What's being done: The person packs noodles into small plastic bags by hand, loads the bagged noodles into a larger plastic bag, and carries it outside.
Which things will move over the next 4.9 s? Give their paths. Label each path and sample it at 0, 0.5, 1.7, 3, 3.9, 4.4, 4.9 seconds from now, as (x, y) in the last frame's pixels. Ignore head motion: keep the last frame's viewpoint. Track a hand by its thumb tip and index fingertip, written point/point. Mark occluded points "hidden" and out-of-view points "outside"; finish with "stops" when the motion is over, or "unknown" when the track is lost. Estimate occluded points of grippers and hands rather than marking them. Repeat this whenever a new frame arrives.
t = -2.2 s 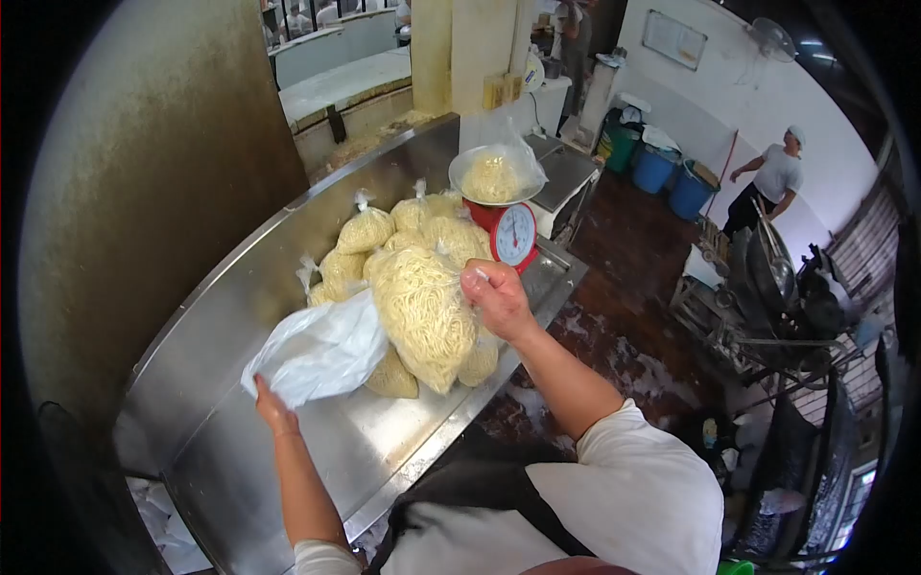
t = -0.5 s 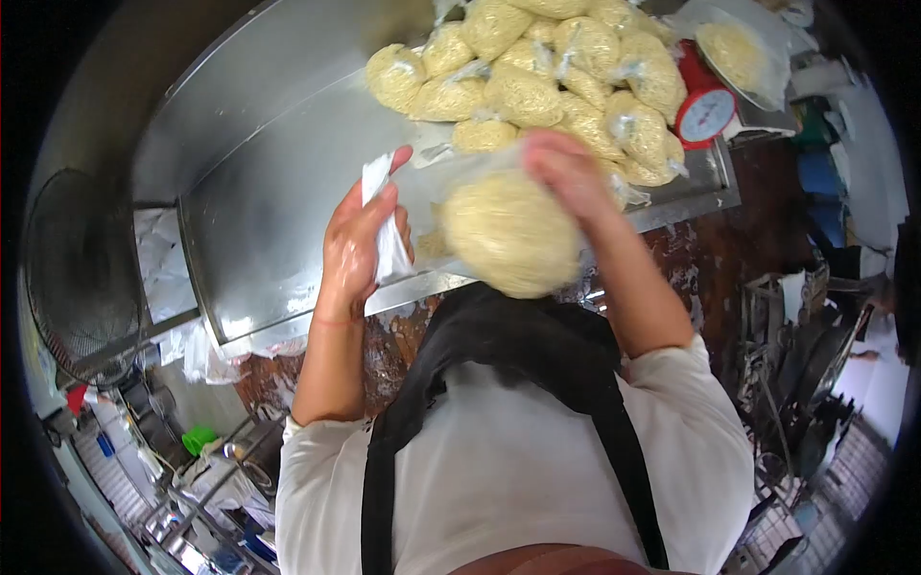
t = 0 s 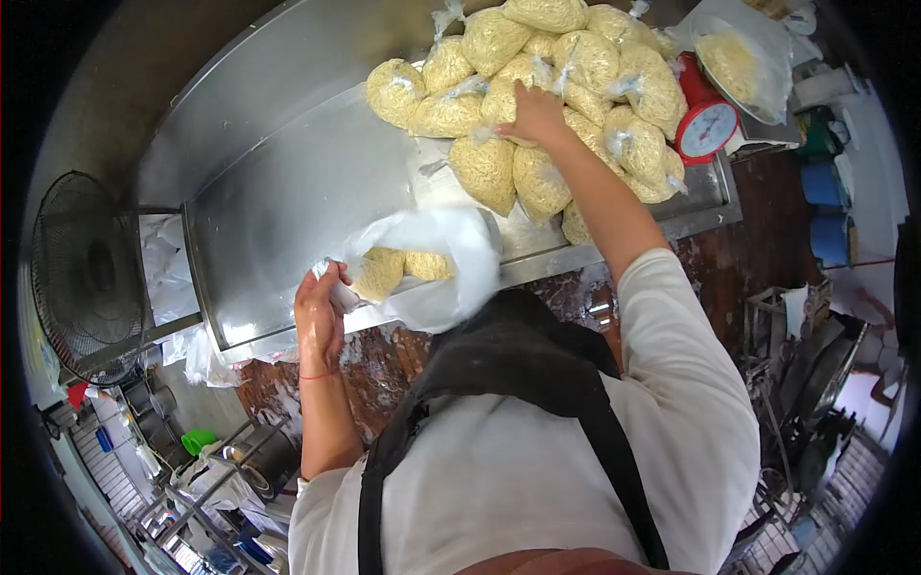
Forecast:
large white plastic bag: (424, 269) (428, 256) (451, 219) (459, 223) (415, 246) (464, 243) (452, 234)
small bag of noodles: (511, 103) (528, 125) (465, 206) (477, 208) hidden hidden hidden
small bag of noodles: (635, 142) (635, 142) (615, 146) hidden hidden hidden hidden
small bag of noodles: hidden hidden hidden (631, 168) (464, 210) (508, 230) (459, 219)
left hand: (331, 263)/(342, 260) (317, 226)/(346, 215) (313, 192)/(362, 183) (339, 201)/(374, 188) (283, 248)/(321, 232) (290, 241)/(329, 205) (347, 217)/(371, 196)
right hand: (497, 132)/(521, 81) (548, 105)/(540, 101) (655, 134)/(647, 139) (639, 149)/(633, 146) (504, 225)/(486, 201) (639, 147)/(641, 140) (691, 163)/(680, 178)

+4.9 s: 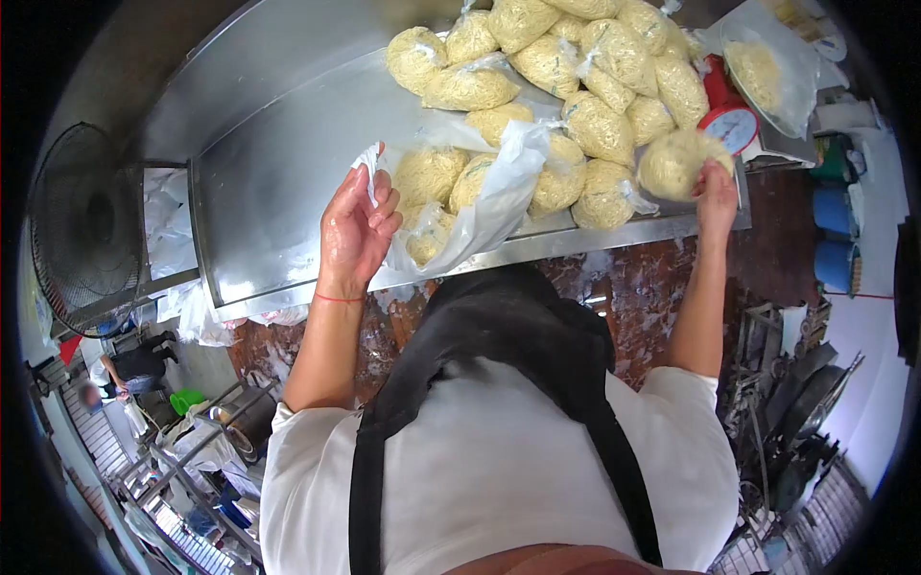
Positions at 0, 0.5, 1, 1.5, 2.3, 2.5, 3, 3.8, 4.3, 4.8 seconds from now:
large white plastic bag: (463, 198) (442, 198) (442, 193) (442, 199) (435, 197) (434, 201) (435, 201) (422, 207) (446, 207) (454, 184)
small bag of noodles: (676, 164) (395, 192) (407, 179) (416, 175) (429, 169) (427, 170) (422, 169) (414, 163) (428, 160) (436, 154)
small bag of noodles: (604, 194) (627, 186) (626, 199) (396, 190) (384, 209) (384, 208) (384, 208) (372, 213) (392, 219) (400, 204)
small bag of noodles: (557, 174) (557, 174) (557, 174) (557, 174) (557, 174) (562, 165) (626, 195) (452, 208) (488, 203) (486, 190)
left hand: (357, 171)/(385, 152) (320, 202)/(355, 183) (297, 164)/(351, 146) (278, 195)/(342, 173) (274, 209)/(324, 187) (282, 211)/(326, 189) (310, 201)/(345, 177) (307, 203)/(336, 180) (276, 229)/(322, 195) (324, 205)/(354, 183)
right hand: (709, 160)/(696, 174) (574, 181)/(596, 150) (653, 174)/(651, 187) (436, 245)/(439, 234) (551, 141)/(548, 121) (535, 186)/(541, 166) (678, 125)/(663, 128) (513, 166)/(540, 118) (546, 131)/(522, 90) (561, 123)/(564, 121)

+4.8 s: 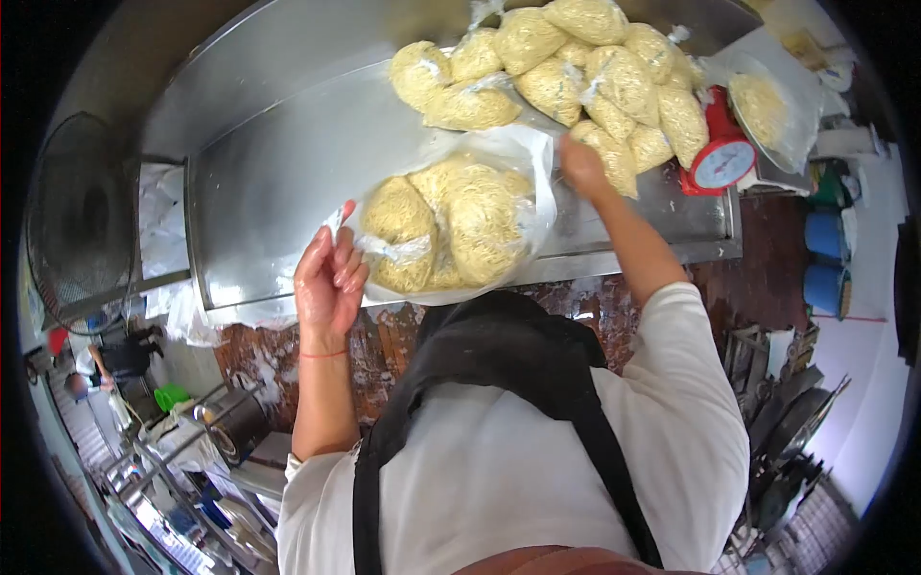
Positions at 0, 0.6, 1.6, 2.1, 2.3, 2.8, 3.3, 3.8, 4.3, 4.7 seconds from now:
large white plastic bag: (453, 216) (424, 245) (428, 236) (441, 228) (447, 227) (444, 225) (432, 243) (429, 249) (450, 249) (473, 244)
small bag of noodles: (399, 233) (378, 241) (364, 230) (373, 230) (376, 223) (378, 229) (369, 243) hidden hidden hidden
small bag of noodles: (485, 223) hidden (468, 222) (496, 237) (506, 227) (500, 229) (481, 251) hidden hidden hidden
small bag of noodles: (607, 155) (453, 192) (430, 255) (434, 247) (439, 241) (439, 241) (427, 252) hidden hidden hidden
small bag of noodles: (623, 83) (623, 83) (623, 83) (623, 83) (623, 83) (611, 96) (613, 156) (440, 255) (476, 246) (477, 252)
left hand: (323, 231)/(353, 208) (299, 223)/(321, 228) (306, 217)/(343, 196) (322, 240)/(353, 213) (320, 232)/(351, 206) (332, 248)/(354, 219) (314, 238)/(342, 212) (375, 259)/(356, 247) (482, 252)/(496, 174) (509, 212)/(525, 159)
right hand: (561, 149)/(564, 147) (502, 205)/(500, 217) (396, 232)/(397, 198) (526, 191)/(554, 150) (544, 177)/(541, 143) (612, 87)/(607, 80) (750, 97)/(727, 87) (500, 238)/(505, 202) (545, 176)/(531, 164) (525, 188)/(513, 172)

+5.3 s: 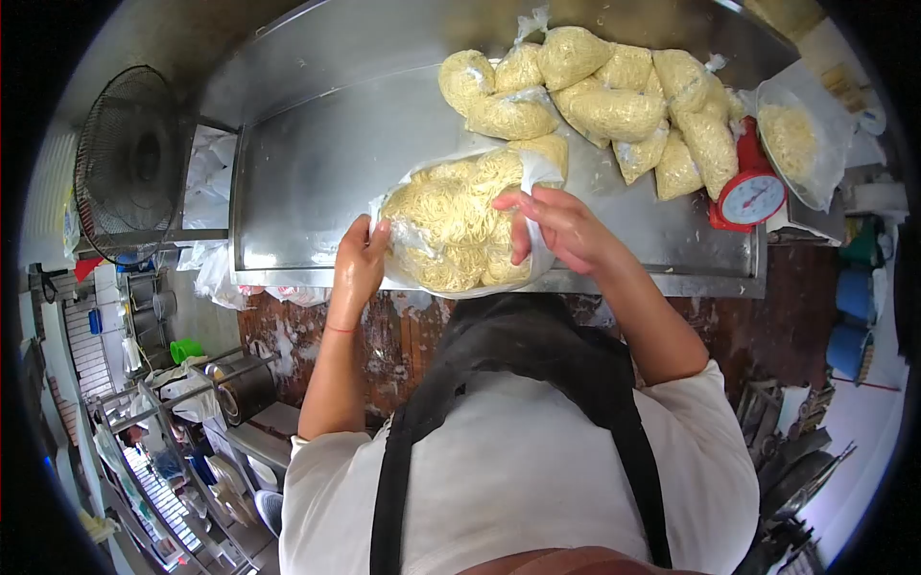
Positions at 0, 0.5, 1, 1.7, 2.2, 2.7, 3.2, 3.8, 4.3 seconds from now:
large white plastic bag: (460, 223) (441, 240) (474, 229) (718, 375) (853, 410) hidden hidden hidden hidden
small bag of noodles: (458, 223) (450, 295) (467, 271) hidden hidden hidden hidden hidden hidden
left hand: (390, 221)/(381, 230) (444, 222)/(437, 231) (453, 288)/(456, 238) unknown
right hand: (524, 199)/(501, 207) (496, 202)/(456, 216) (525, 211)/(487, 204) (686, 411)/(702, 354) (862, 412)/(860, 389) unknown

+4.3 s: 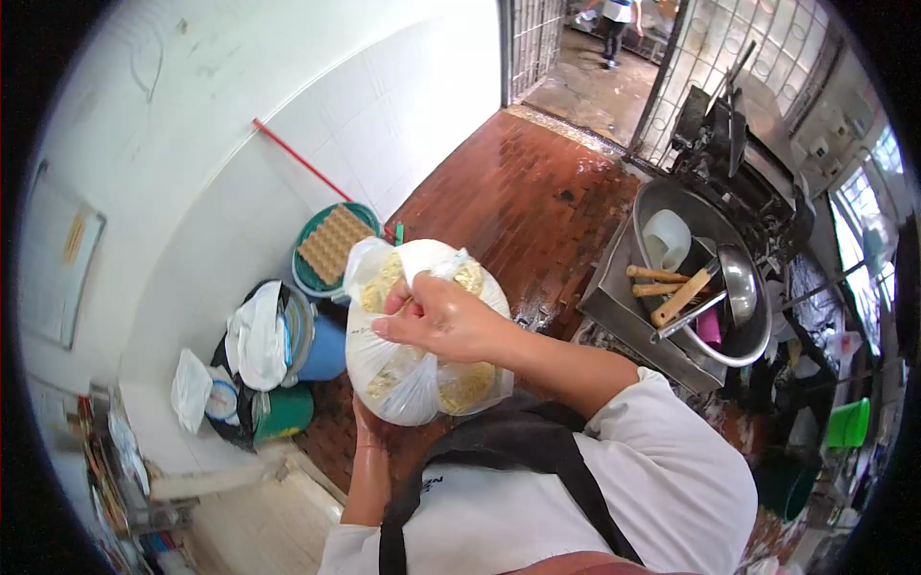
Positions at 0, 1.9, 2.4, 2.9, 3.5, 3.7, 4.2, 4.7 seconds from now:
large white plastic bag: (426, 331) outside outside outside (638, 10) (645, 13) (658, 11) (657, 9)
right hand: (378, 330)/(397, 315) outside outside outside (635, 4)/(637, 7) (645, 6)/(646, 9) (658, 3)/(659, 5) (658, 3)/(659, 6)

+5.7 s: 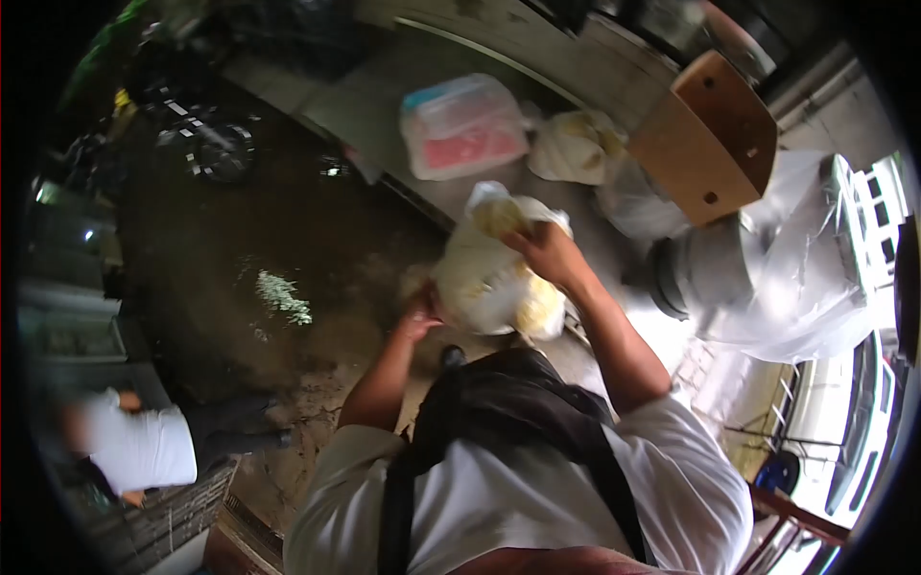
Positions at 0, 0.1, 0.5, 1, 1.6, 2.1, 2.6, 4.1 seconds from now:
large white plastic bag: (499, 266) (526, 230) (563, 184) (565, 200) (566, 220) hidden hidden hidden
left hand: (426, 288)/(437, 285) (418, 285)/(417, 278) (395, 428)/(398, 439) (417, 378)/(411, 378) (461, 498)/(467, 498) (458, 543)/(462, 539) (456, 568)/(460, 563) outside
right hand: (502, 240)/(512, 244) (508, 212)/(520, 222) (571, 179)/(574, 180) (591, 184)/(597, 178) (497, 234)/(496, 236) (418, 365)/(421, 358) (312, 463)/(311, 457) (212, 538)/(213, 538)

